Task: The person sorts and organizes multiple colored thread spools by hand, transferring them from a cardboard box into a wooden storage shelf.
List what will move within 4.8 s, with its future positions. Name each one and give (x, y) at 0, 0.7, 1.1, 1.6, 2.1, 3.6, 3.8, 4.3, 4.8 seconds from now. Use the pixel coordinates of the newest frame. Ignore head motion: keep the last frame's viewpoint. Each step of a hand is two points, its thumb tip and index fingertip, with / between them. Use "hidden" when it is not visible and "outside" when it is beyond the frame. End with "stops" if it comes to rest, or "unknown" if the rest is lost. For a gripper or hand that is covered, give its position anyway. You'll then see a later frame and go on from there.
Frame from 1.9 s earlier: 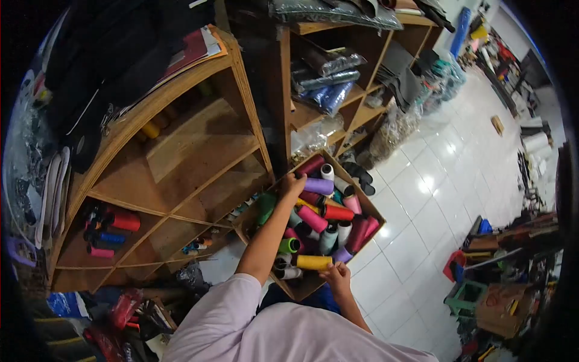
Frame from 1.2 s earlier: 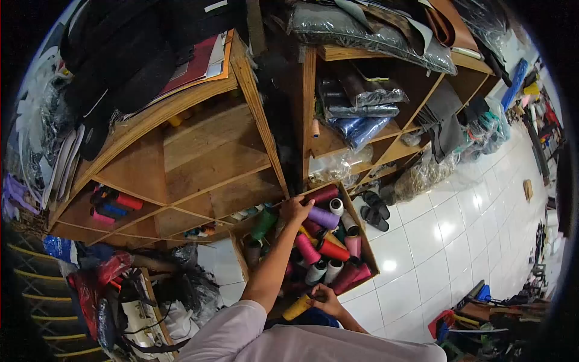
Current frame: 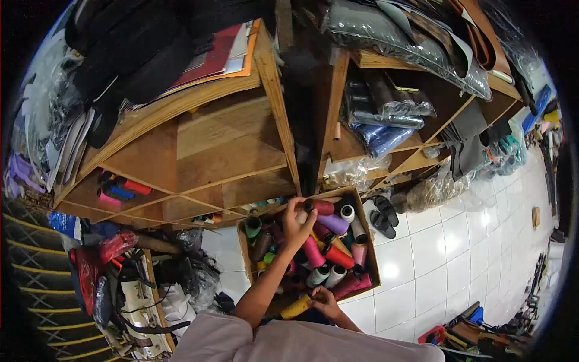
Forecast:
yellow thread spool: (296, 307) (296, 271) (271, 283) (248, 292) (224, 289) (125, 184) (140, 175) (155, 175) (155, 173)
maroon thread spool: (319, 207) (207, 270) (141, 206) (144, 187) (143, 183) stops
left hand: (315, 211)/(305, 201) (202, 265)/(201, 258) (146, 210)/(131, 202) (150, 197)/(139, 194) (148, 194)/(144, 193) (115, 195)/(107, 176) (132, 186)/(124, 165) (145, 185)/(140, 170) (119, 187)/(113, 170)
right hand: (308, 303)/(312, 295) (293, 294)/(285, 279) (258, 301)/(257, 288) (232, 307)/(233, 296) (207, 305)/(210, 292) (167, 250)/(168, 232) (169, 246)/(169, 230) (168, 241)/(171, 225) (176, 236)/(176, 223)

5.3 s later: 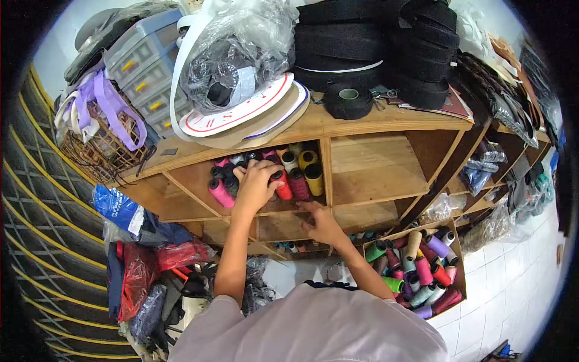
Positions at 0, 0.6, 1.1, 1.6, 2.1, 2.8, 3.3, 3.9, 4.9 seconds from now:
left hand: (282, 184)/(280, 170) (283, 188)/(277, 170) (300, 276)/(302, 273) unknown
right hand: (303, 225)/(300, 205) (299, 218)/(299, 200) (304, 216)/(302, 203) (303, 217)/(302, 203) (300, 247)/(301, 226) outside outside/(369, 361) (435, 318)/(439, 315) (459, 287)/(463, 280)

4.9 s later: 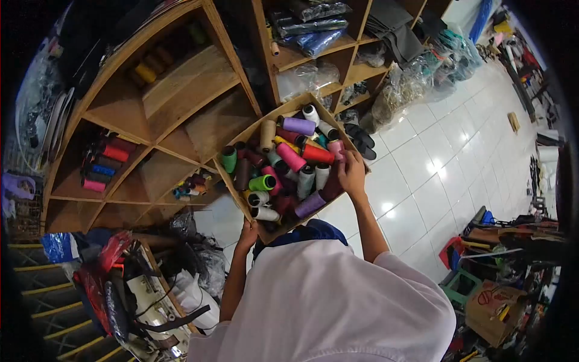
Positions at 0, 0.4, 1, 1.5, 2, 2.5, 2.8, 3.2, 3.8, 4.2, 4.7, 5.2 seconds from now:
maroon thread spool: hidden hidden hidden hidden hidden (269, 184) (279, 194) (263, 185) (150, 112) (138, 95) (151, 95) hidden
left hand: (255, 220)/(252, 212) (258, 222)/(261, 224) (238, 170)/(236, 150) (241, 166)/(241, 152) (251, 179)/(250, 177) (257, 193)/(256, 197) (267, 205)/(276, 201) (253, 207)/(262, 203) unknown
right hand: (341, 161)/(343, 153) (324, 169)/(328, 155) (325, 185)/(332, 170) (324, 183)/(331, 170) (324, 183)/(330, 170) (297, 199)/(299, 177) (281, 203)/(281, 192) (264, 192)/(267, 183) (154, 123)/(160, 106) (141, 102)/(145, 91) (149, 90)/(153, 82) (142, 90)/(149, 85)

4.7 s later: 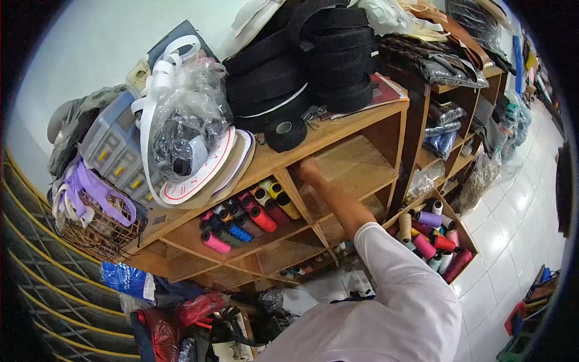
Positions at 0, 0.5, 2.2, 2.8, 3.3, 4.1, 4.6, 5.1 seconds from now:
maroon thread spool: (297, 170) hidden (290, 156) stops
dark red thread spool: (387, 245) (387, 245) (387, 245) (387, 245) (390, 248) (394, 230) (393, 254) (388, 271)
left hand: (275, 287)/(276, 286) (263, 271)/(264, 269) (310, 296)/(311, 295) (378, 247)/(379, 245) (391, 239)/(388, 229) (394, 235)/(393, 226) (396, 242)/(395, 235) (392, 265)/(391, 258)
right hand: (294, 164)/(298, 156) (292, 162)/(298, 159) (379, 272)/(380, 263) (405, 300)/(409, 294) (404, 300)/(409, 294) (404, 300)/(408, 295) (404, 298)/(410, 292) (382, 281)/(388, 264)

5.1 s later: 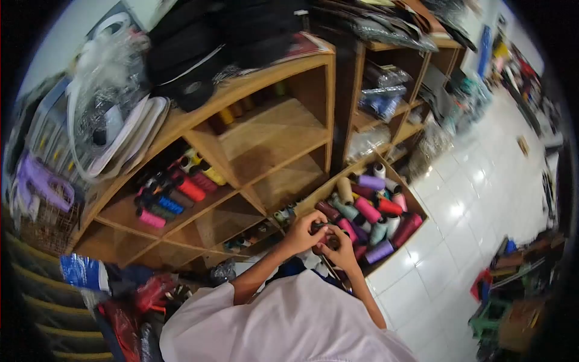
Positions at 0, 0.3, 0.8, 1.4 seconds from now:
dark red thread spool: (324, 234) (305, 219) (251, 129) hidden
left hand: (326, 228)/(324, 220) (290, 199)/(288, 189) (219, 165)/(211, 167) (220, 164)/(212, 168)
right hand: (318, 245)/(324, 228) (305, 228)/(307, 209) (252, 138)/(257, 120) (228, 117)/(230, 102)

